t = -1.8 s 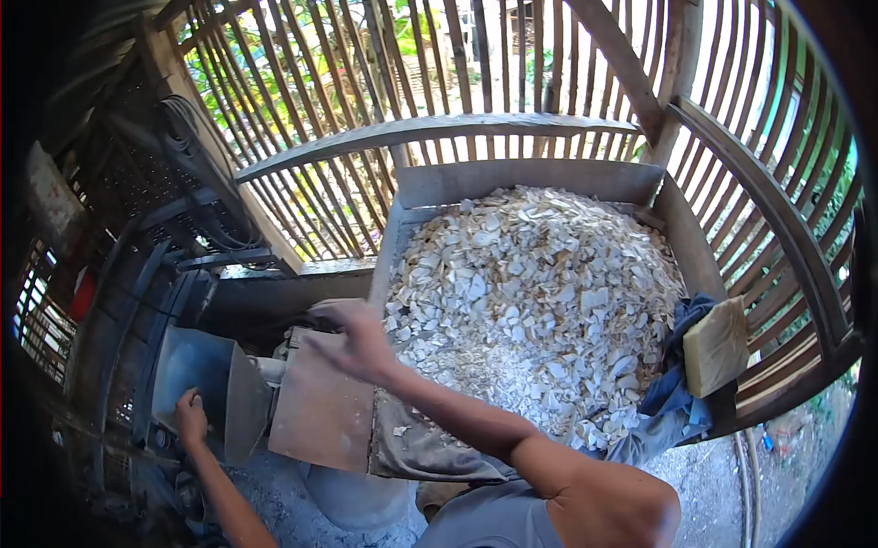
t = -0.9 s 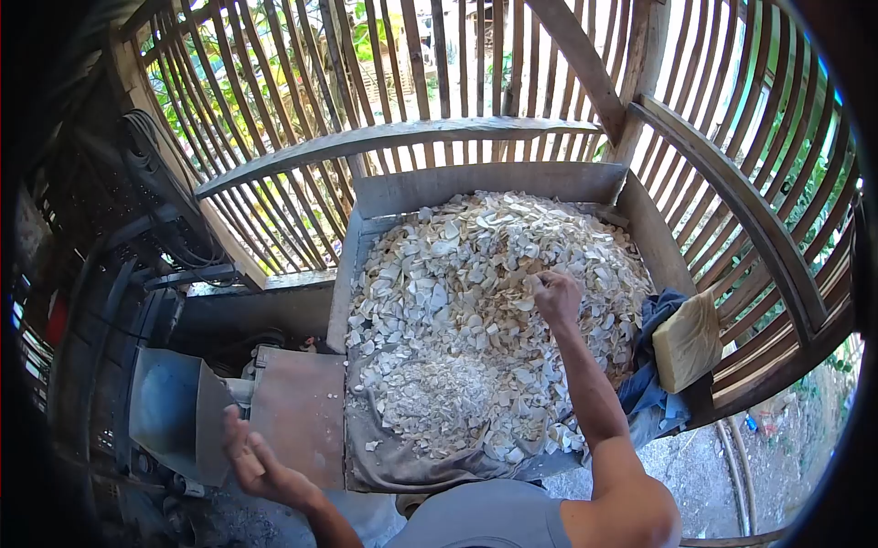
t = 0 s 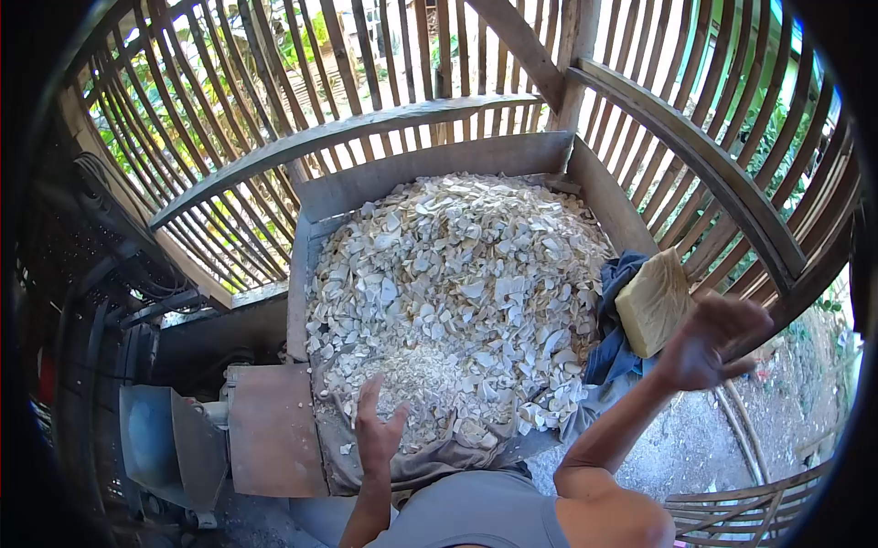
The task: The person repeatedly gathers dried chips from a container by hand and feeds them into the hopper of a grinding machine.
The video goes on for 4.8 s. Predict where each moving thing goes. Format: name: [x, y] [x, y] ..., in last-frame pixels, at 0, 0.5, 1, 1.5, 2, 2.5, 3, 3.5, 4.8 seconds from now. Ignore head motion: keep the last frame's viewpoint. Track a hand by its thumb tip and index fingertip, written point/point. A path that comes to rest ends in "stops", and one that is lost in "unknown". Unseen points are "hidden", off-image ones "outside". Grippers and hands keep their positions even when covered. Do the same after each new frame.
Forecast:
handful of dried white chips: hidden hidden hidden hidden hidden [419, 317] [439, 364] [425, 315] [434, 309]
left hand: [405, 407]/[380, 378] [446, 413]/[394, 372] [443, 375]/[390, 352] [395, 343]/[378, 330] [417, 300]/[403, 290] [389, 301]/[403, 303] [443, 387]/[388, 340] [435, 357]/[397, 288] [419, 318]/[399, 299]
right hand: [758, 366]/[768, 316] [548, 240]/[575, 233] [478, 295]/[512, 272] [437, 381]/[453, 319] [475, 354]/[514, 295] [422, 361]/[434, 288] [461, 404]/[476, 331] [451, 345]/[441, 280] [429, 346]/[459, 290]

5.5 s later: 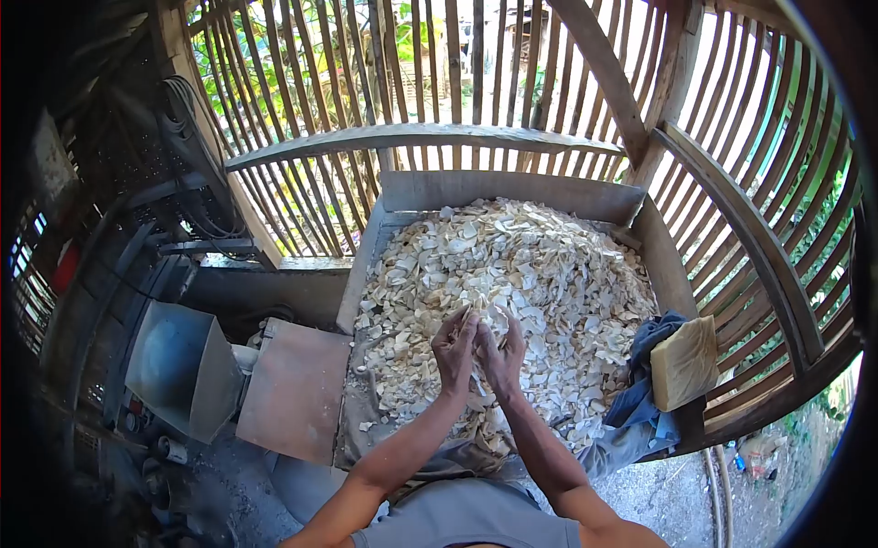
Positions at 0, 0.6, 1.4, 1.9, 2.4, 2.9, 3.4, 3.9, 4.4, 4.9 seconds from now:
handful of dried white chips: [483, 310] [475, 308] [141, 309] [151, 346] [149, 358] [151, 361] [151, 366] [156, 372] hidden hidden
left hand: [471, 318]/[469, 308] [461, 311]/[461, 307] [118, 306]/[126, 301] [147, 340]/[148, 346] [146, 358]/[147, 350] [147, 365]/[148, 357] [150, 367]/[148, 362] [151, 369]/[151, 358] [146, 363]/[150, 358] [150, 355]/[151, 351]
right hand: [481, 329]/[497, 310] [472, 323]/[486, 311] [133, 319]/[143, 294] [153, 357]/[157, 336] [162, 364]/[151, 342] [165, 366]/[152, 344] [161, 362]/[152, 343] [155, 364]/[155, 348] [141, 351]/[158, 355] [157, 352]/[152, 324]

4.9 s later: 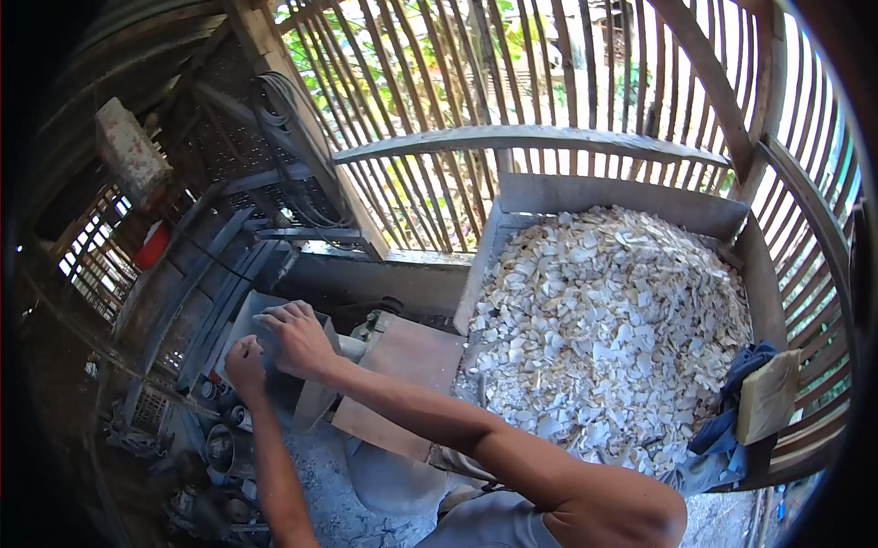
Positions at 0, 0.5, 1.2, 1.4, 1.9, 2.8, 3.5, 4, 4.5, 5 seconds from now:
handful of dried white chips: hidden hidden [590, 361] [593, 370] [584, 362] [584, 355] [582, 364] [581, 361] [578, 360] [549, 358]
left hand: [250, 342]/[252, 338] [533, 409]/[507, 362] [597, 384]/[573, 331] [596, 381]/[568, 340] [565, 351]/[571, 345] [577, 352]/[576, 353] [575, 351]/[575, 349] [576, 355]/[576, 350] [574, 353]/[576, 351] [542, 343]/[545, 340]
right hand: [264, 344]/[261, 316] [563, 401]/[604, 357] [573, 394]/[610, 345] [574, 405]/[618, 353] [574, 372]/[600, 343] [587, 359]/[596, 344] [597, 352]/[591, 358] [594, 351]/[589, 349] [586, 351]/[582, 350] [555, 342]/[552, 341]

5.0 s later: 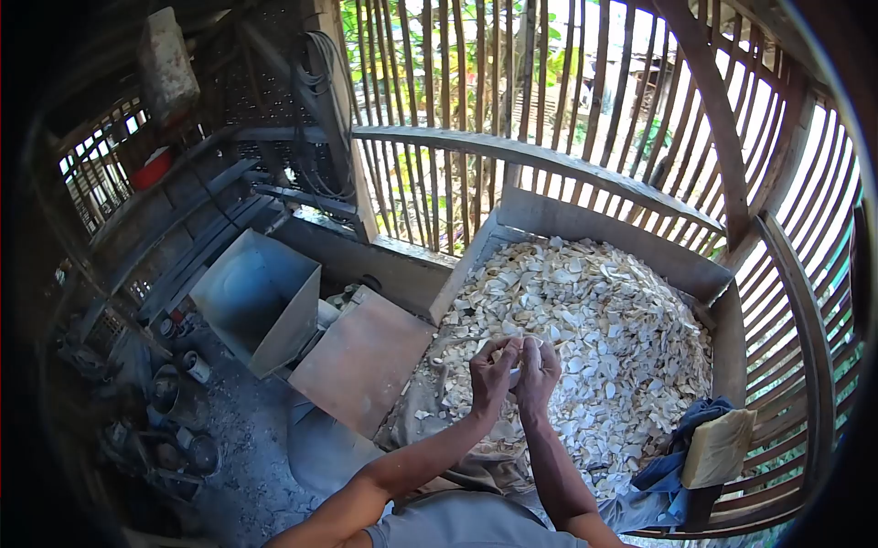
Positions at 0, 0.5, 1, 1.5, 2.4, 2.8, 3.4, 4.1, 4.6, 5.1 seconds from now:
handful of dried white chips: [517, 359] [330, 249] [235, 274] [234, 271] [239, 274] [238, 275] [227, 281] hidden hidden hidden
left hand: [514, 343]/[517, 341] [313, 233]/[322, 227] [216, 250]/[227, 255] [219, 249]/[227, 249] [228, 265]/[234, 262] [228, 271]/[234, 266] [221, 278]/[229, 268] [218, 284]/[224, 270] [326, 327]/[333, 314] [524, 350]/[517, 330]
right hand: [526, 345]/[523, 344] [329, 226]/[329, 222] [220, 243]/[234, 249] [221, 240]/[236, 249] [234, 257]/[248, 259] [236, 267]/[249, 256] [230, 279]/[236, 265] [229, 278]/[230, 270] [485, 311]/[503, 297] [524, 362]/[538, 343]

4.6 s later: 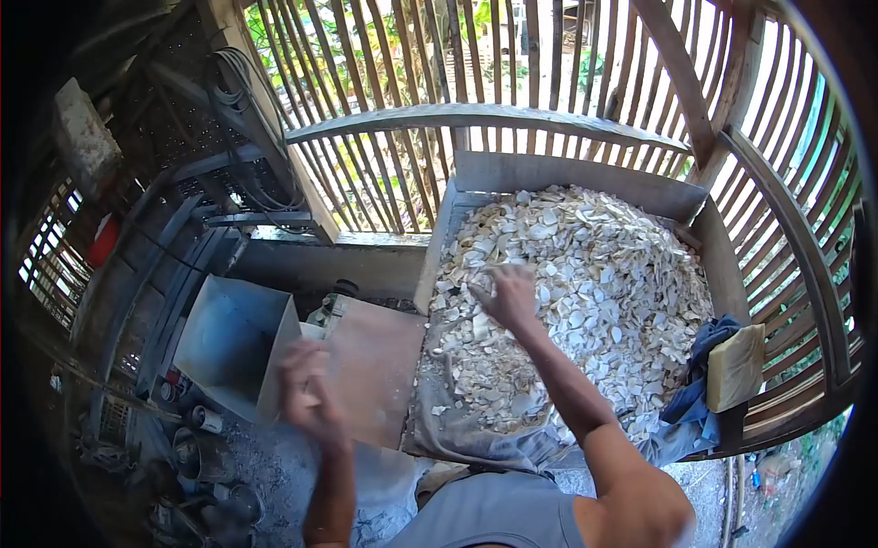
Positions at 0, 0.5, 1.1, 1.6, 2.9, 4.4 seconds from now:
handful of dried white chips: hidden [527, 307] [557, 335] [560, 337] [556, 323] [214, 330]
left hand: [316, 367]/[318, 351] [521, 318]/[508, 300] [535, 321]/[527, 311] [536, 322]/[537, 313] [537, 310]/[542, 308] [195, 314]/[200, 326]
right hand: [471, 290]/[486, 270] [524, 330]/[533, 307] [550, 353]/[587, 318] [555, 358]/[585, 317] [557, 326]/[567, 313] [210, 332]/[217, 310]

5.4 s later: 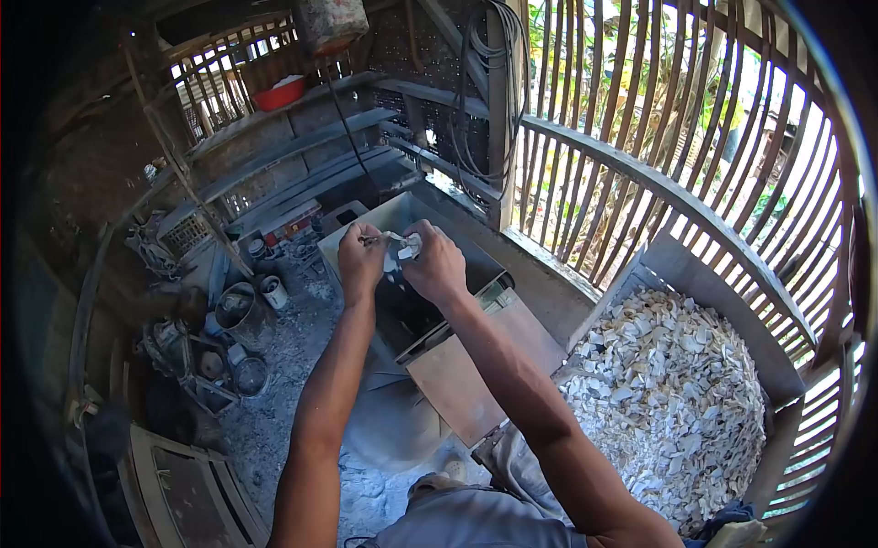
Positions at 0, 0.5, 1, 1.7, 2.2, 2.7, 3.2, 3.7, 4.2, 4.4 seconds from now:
handful of dried white chips: [399, 247] [395, 246] [413, 261] hidden hidden hidden hidden hidden hidden hidden
left hand: [385, 238]/[375, 236] [381, 239]/[377, 236] [397, 263]/[398, 262] [396, 257]/[394, 258] [399, 258]/[399, 253] [407, 263]/[409, 258] [468, 286]/[479, 275] [637, 402]/[633, 373] [660, 394]/[658, 382] [665, 401]/[664, 400]
right hand: [405, 256]/[412, 235] [403, 260]/[411, 239] [403, 265]/[409, 253] [421, 280]/[424, 273] [442, 267]/[438, 259] [442, 264]/[438, 247] [591, 337]/[608, 314] [654, 479]/[694, 468] [649, 428]/[695, 414] [651, 425]/[687, 406]

